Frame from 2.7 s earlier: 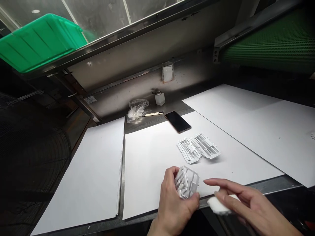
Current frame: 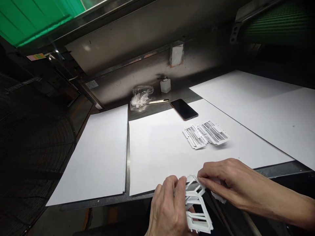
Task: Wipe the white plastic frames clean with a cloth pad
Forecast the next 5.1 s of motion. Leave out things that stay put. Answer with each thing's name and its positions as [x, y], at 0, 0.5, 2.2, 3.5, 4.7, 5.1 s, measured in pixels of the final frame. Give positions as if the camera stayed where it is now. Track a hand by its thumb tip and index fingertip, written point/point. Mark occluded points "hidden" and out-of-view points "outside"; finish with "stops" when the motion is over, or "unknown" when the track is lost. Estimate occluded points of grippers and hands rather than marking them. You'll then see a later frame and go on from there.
white cloth pad: [219, 195] [224, 191] [228, 213] [226, 219] [218, 219] [213, 213]
bunch of white plastic frames: [196, 206] [189, 201] [188, 213] [188, 219] [192, 223] [194, 223]
left hand: [184, 206]/[184, 177] [182, 218]/[181, 176] [169, 214]/[181, 190] outside/[185, 194] [178, 224]/[181, 191] [179, 214]/[183, 190]
right hand: [198, 176]/[210, 189] [201, 176]/[206, 188] [200, 200]/[204, 210] [198, 202]/[202, 219] [189, 199]/[199, 215] [190, 196]/[204, 212]

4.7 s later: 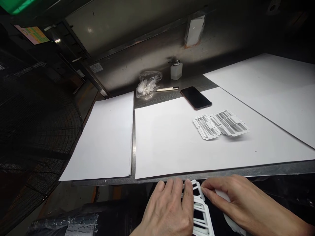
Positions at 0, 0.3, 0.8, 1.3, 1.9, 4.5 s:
white cloth pad: [229, 210] [224, 204] [233, 204] [237, 217] [235, 213] hidden
bunch of white plastic frames: [200, 210] [203, 211] [198, 209] [169, 190] [160, 193] [174, 196]
left hand: [185, 209]/[190, 179] [188, 200]/[192, 179] [181, 212]/[187, 178] [192, 195]/[187, 182] [172, 177]/[175, 178] [169, 179]/[179, 175]
right hand: [199, 188]/[207, 203] [200, 185]/[213, 202] [212, 193]/[220, 207] [199, 188]/[221, 210] [203, 180]/[221, 208] unknown

